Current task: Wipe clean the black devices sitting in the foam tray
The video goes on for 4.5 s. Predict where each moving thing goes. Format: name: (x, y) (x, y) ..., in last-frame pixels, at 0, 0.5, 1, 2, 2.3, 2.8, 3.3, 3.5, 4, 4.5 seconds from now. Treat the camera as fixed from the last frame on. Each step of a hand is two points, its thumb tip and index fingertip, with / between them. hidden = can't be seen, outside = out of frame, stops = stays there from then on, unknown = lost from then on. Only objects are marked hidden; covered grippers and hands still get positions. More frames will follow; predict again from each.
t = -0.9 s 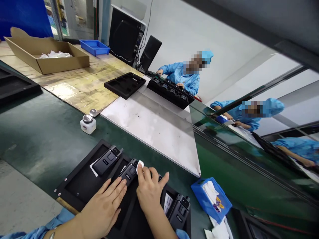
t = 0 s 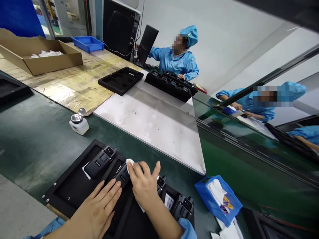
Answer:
white cleaning wipe: (130, 163) (133, 168) (133, 160) (161, 183) (156, 175) (164, 184) (158, 177) (165, 185) (163, 179) (186, 198)
left hand: (109, 205)/(123, 190) (108, 204)/(123, 190) (107, 204)/(123, 189) (134, 225)/(147, 208) (130, 220)/(147, 208) (128, 219)/(146, 206) (128, 217)/(146, 206) (128, 217)/(146, 205) (127, 215)/(146, 205) outside/(176, 236)
right hand: (133, 170)/(129, 160) (137, 178)/(132, 167) (133, 167)/(132, 157) (168, 193)/(161, 183) (160, 185)/(155, 173) (167, 193)/(165, 181) (161, 188)/(158, 175) (170, 195)/(166, 182) (168, 190)/(163, 178) (196, 215)/(188, 199)

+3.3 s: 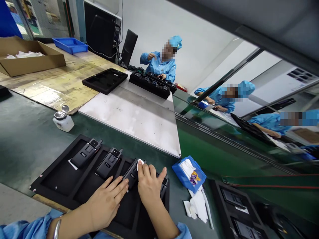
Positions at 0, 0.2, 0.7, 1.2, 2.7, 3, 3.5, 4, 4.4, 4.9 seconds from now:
white cleaning wipe: (140, 163) (146, 169) (144, 164) (162, 177) (184, 198) (164, 209) (126, 203) (89, 185) (85, 153) (84, 157)
left hand: (114, 199)/(130, 188) (115, 200)/(130, 187) (114, 198)/(130, 187) (142, 229)/(155, 207) (141, 221)/(156, 205) (145, 203)/(149, 197) (122, 197)/(119, 198) (87, 183)/(94, 179) (78, 181)/(83, 169) (78, 183)/(83, 173)
right hand: (142, 171)/(140, 161) (150, 176)/(146, 167) (148, 173)/(144, 163) (169, 188)/(164, 177) (182, 204)/(178, 194) (167, 221)/(161, 206) (132, 207)/(127, 198) (93, 192)/(90, 185) (91, 159)/(88, 153) (91, 162)/(86, 155)

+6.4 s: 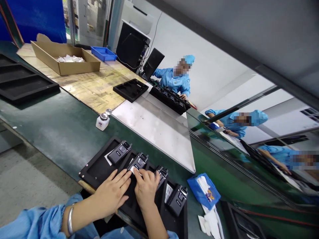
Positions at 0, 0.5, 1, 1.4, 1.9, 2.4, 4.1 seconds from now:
left hand: (125, 192)/(130, 180) (125, 192)/(131, 180) (128, 192)/(132, 182) (101, 128)/(90, 114) (101, 129)/(95, 119) (127, 190)/(134, 181) unknown

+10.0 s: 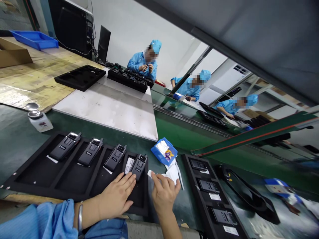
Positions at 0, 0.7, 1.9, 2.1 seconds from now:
white cleaning wipe: (151, 174) (140, 155) (154, 179) (154, 188)
left hand: (129, 201)/(137, 182) (129, 197)/(139, 180) (140, 176)/(145, 166) (149, 184)/(154, 178)
right hand: (157, 179)/(152, 173) (149, 159)/(143, 155) (155, 183)/(152, 177) (156, 192)/(151, 183)

